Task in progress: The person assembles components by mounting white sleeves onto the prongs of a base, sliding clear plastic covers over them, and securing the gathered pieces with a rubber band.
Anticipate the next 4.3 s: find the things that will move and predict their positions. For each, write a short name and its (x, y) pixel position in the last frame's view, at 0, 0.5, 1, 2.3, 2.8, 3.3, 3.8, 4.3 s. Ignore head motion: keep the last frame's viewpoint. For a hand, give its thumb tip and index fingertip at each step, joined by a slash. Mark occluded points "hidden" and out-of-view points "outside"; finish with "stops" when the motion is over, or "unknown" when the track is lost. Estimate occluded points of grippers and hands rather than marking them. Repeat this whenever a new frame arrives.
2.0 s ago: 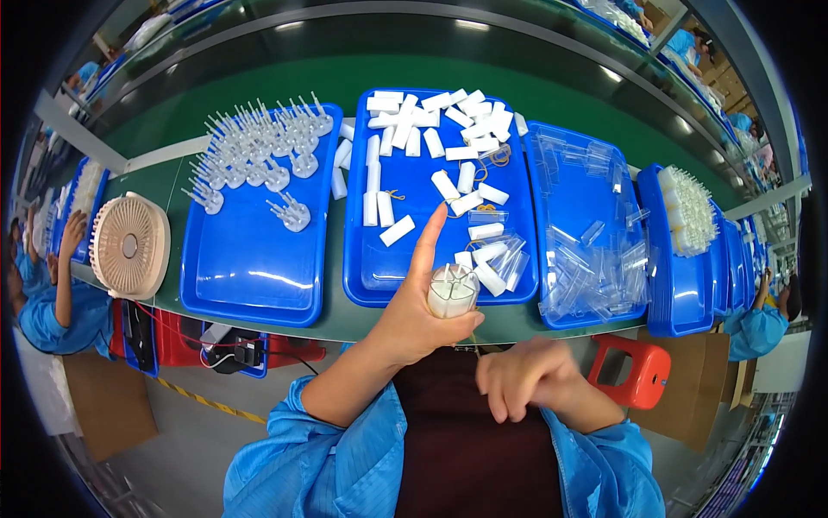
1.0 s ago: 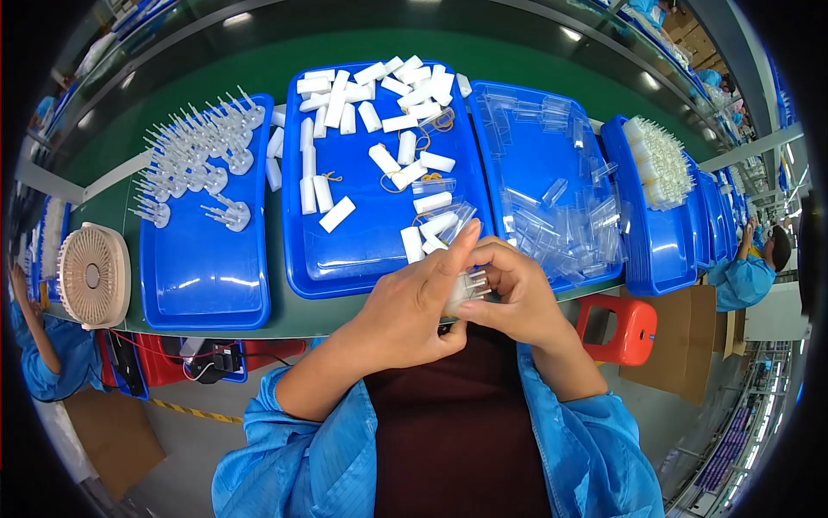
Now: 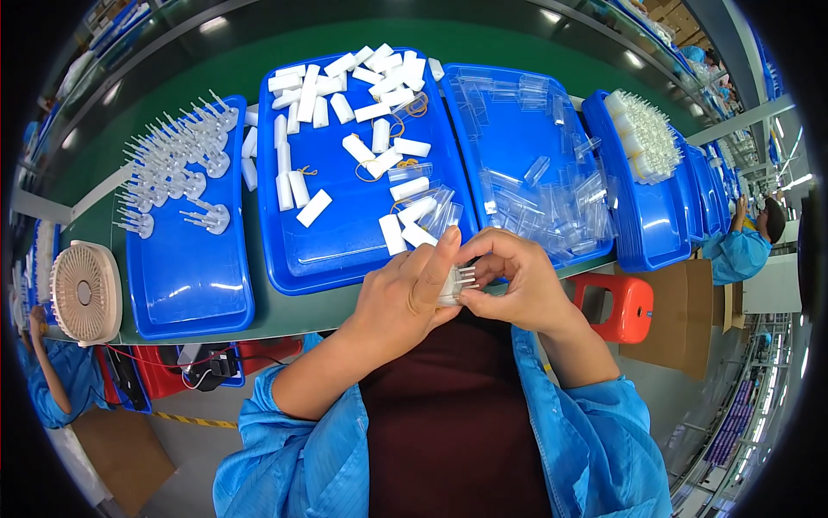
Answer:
tan rubber band: (413, 299) (408, 302) (450, 281) hidden hidden hidden hidden hidden
translucent pronged base: (138, 223) (138, 223) (138, 223) (138, 223) (126, 222) (146, 261) (335, 289) (364, 287)
white plastic sleeve: (373, 111) (373, 111) (373, 111) (373, 111) (373, 111) (366, 127) (392, 176) (416, 206)
left hand: (453, 304)/(456, 225) (454, 302)/(447, 232) (453, 309)/(412, 199) (171, 288)/(166, 271) (151, 238)/(143, 219) (152, 268)/(145, 262) (350, 318)/(344, 302) (366, 312)/(365, 295)
right hand: (461, 297)/(457, 263) (465, 304)/(454, 257) (450, 310)/(441, 257) (684, 167)/(678, 168) (504, 77)/(495, 57) (376, 126)/(372, 125) (388, 175)/(370, 147) (417, 178)/(383, 167)

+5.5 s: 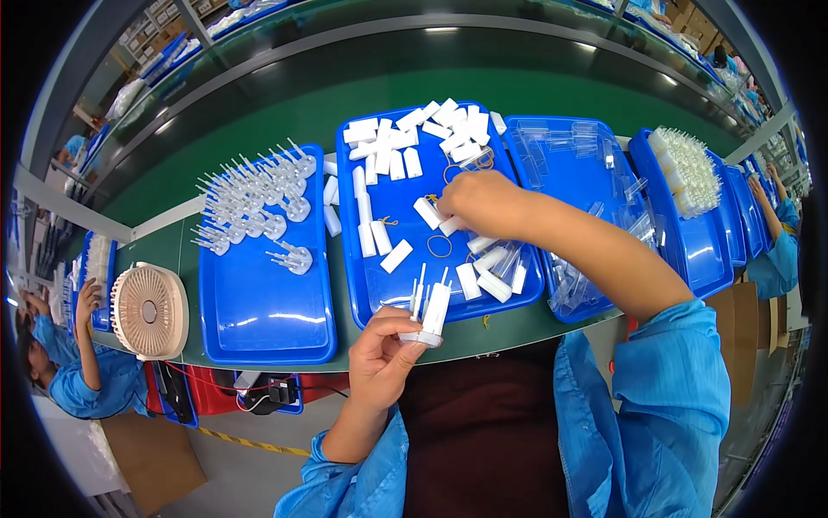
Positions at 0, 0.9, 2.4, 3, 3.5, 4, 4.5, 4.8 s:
translucent pronged base: (422, 326) (453, 332) (420, 332) (442, 328) (444, 330) (437, 346) (408, 331) (416, 332)
white plastic sleeve: (437, 308) (471, 318) (446, 318) (464, 314) (466, 320) (467, 330) (428, 305) hidden
white plastic sleeve: (452, 224) (463, 268) (433, 313) (457, 311) (460, 316) (458, 330) (419, 306) hidden
white plastic sleeve: (445, 199) (445, 199) (436, 208) (459, 246) (461, 275) (443, 325) (406, 308) (427, 312)
left hand: (420, 345)/(414, 329) (450, 350)/(454, 337) (424, 348)/(417, 332) (447, 346)/(447, 334) (450, 348)/(452, 336) (440, 351)/(433, 337) (420, 340)/(404, 328) (425, 341)/(418, 329)
right hand: (458, 221)/(449, 211) (464, 257)/(438, 243) (455, 207)/(440, 200) (453, 234)/(436, 234) (458, 259)/(437, 247) (458, 317)/(453, 306) (417, 218)/(418, 197) (424, 217)/(409, 195)

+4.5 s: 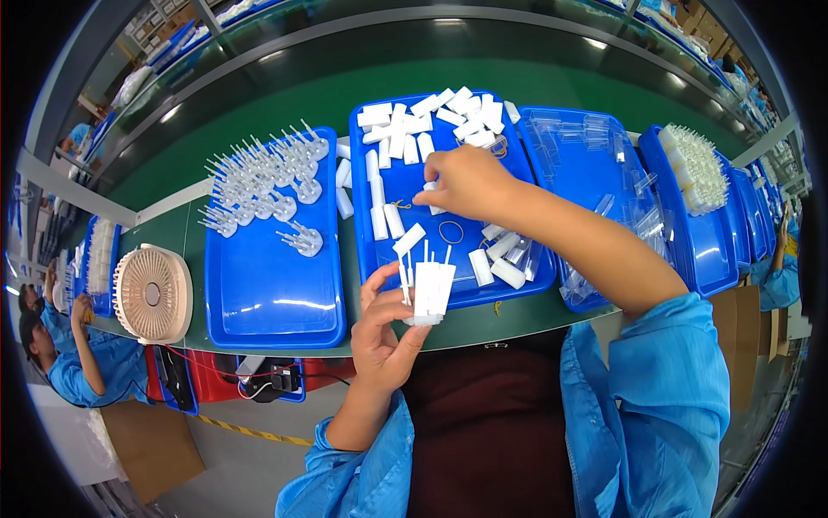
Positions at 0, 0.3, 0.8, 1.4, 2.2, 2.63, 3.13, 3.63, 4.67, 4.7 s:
translucent pronged base: (423, 313) (432, 314) (451, 310) (460, 315) (439, 334) (443, 343) (398, 328) (437, 321) (466, 330) (467, 332)
white plastic sleeve: (423, 289) (444, 293) (469, 296) (479, 302) hidden hidden hidden hidden hidden hidden
white plastic sleeve: (433, 198) (430, 194) (457, 231) (472, 271) (442, 306) (447, 323) (388, 306) (451, 303) (485, 315) (486, 317)
white plastic sleeve: (409, 240) (409, 240) (409, 240) (409, 240) (409, 240) (409, 240) (410, 245) (444, 229) (477, 271) (480, 276)
left hand: (433, 325)/(417, 311) (438, 326)/(432, 313) (454, 325)/(458, 316) (462, 332)/(464, 321) (441, 345)/(425, 325) (444, 353)/(432, 328) (404, 340)/(386, 330) (440, 340)/(440, 327) (467, 346)/(469, 333) (468, 349)/(470, 336)
right hand: (431, 203)/(432, 182) (437, 203)/(422, 180) (459, 219)/(427, 212) (472, 266)/(465, 255) (465, 308)/(437, 287) (465, 325)/(445, 308) (422, 245)/(404, 238) (437, 226)/(425, 223) (475, 261)/(472, 250) (478, 263)/(474, 252)

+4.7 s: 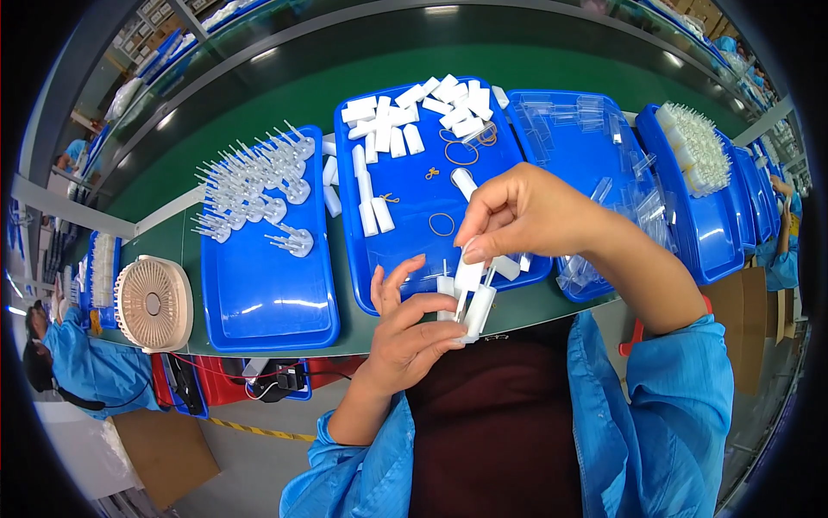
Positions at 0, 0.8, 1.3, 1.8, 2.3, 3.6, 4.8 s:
translucent pronged base: (462, 325) (473, 334) (488, 291) (491, 281) (465, 266) (468, 272) (464, 263)
white plastic sleeve: (470, 268) (475, 317) hidden hidden hidden hidden hidden
clear plastic cover: (602, 190) (602, 190) (602, 190) (602, 192) (584, 158) (509, 237) (492, 237)
left hand: (463, 342)/(465, 329) (476, 348)/(443, 317) (503, 307)/(497, 269) (503, 291)/(502, 269) (482, 273)/(477, 249) (483, 276)/(473, 256) (459, 259)/(463, 255)
right hand: (468, 255)/(464, 244) (480, 315)/(475, 305) (509, 295)/(510, 274) (612, 192)/(604, 184) (585, 173)/(568, 145) (514, 247)/(504, 207) (500, 245)/(494, 220)

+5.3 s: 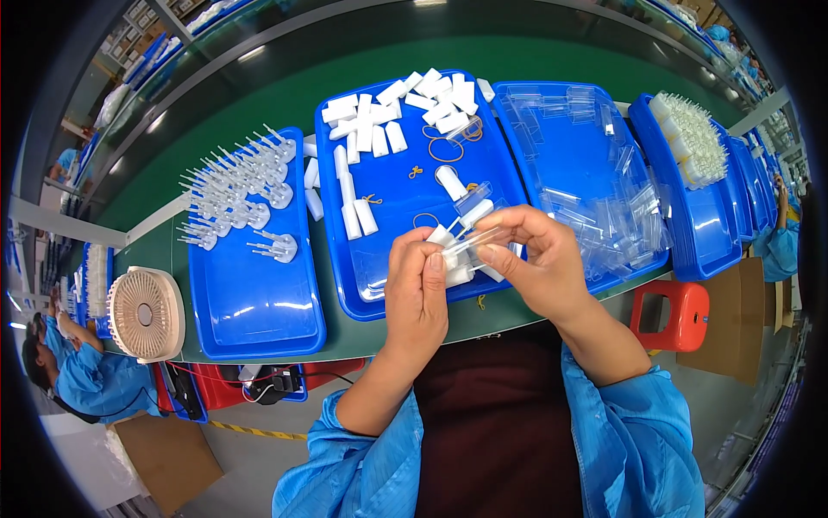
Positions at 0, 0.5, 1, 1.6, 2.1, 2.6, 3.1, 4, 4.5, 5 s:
translucent pronged base: (446, 263) (439, 259) (445, 263) (447, 268) (450, 275) (440, 294) (459, 301) (445, 288) (442, 284) (442, 275)
clear plastic cover: (476, 240) (475, 244) (489, 244) (492, 258) (475, 277) (454, 300) (493, 314) (482, 298) (478, 290) hidden
clear plastic cover: hidden hidden hidden hidden hidden hidden hidden (574, 157) (567, 159) (496, 223)
left hand: (437, 252)/(443, 253) (429, 247)/(436, 248) (463, 276)/(448, 247) (456, 279)/(450, 253) (460, 288)/(453, 249) (469, 333)/(412, 264) (467, 316)/(469, 282) (457, 294)/(450, 268) (461, 290)/(451, 264) (461, 281)/(451, 260)
right hand: (482, 251)/(477, 224) (476, 253)/(479, 226) (493, 254)/(490, 225) (494, 266)/(491, 244) (496, 278)/(494, 254) (475, 310)/(474, 284) (483, 333)/(479, 317) (589, 173)/(579, 143) (569, 175)/(563, 151) (494, 243)/(485, 193)

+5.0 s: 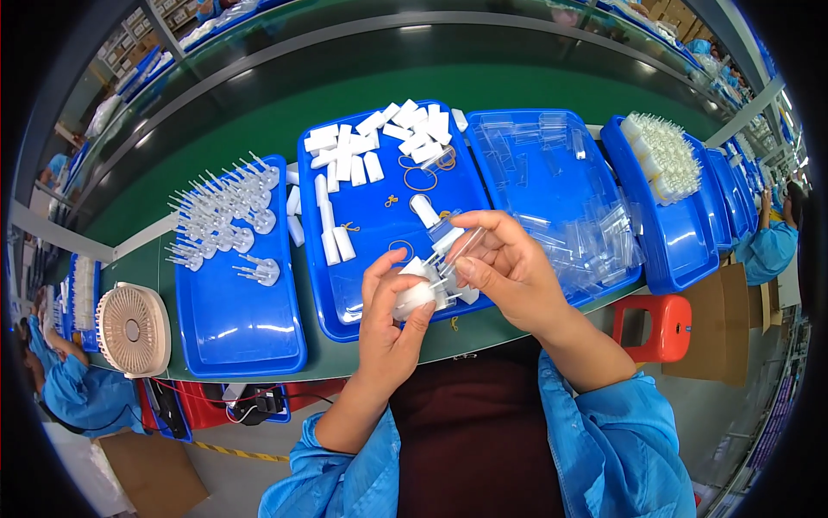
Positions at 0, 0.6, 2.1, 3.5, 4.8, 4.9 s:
clear plastic cover: (464, 249) (450, 262) (444, 272) (431, 303) (434, 315) (436, 313)
left hand: (433, 304)/(423, 284) (433, 301)/(421, 283) (408, 292)/(414, 287) (424, 319)/(407, 278) (416, 314)/(404, 288) (416, 312)/(404, 284)
right hand: (462, 267)/(453, 221) (447, 277)/(443, 232) (447, 277)/(439, 247) (448, 300)/(449, 260) (560, 180)/(562, 169) (589, 166)/(590, 157)

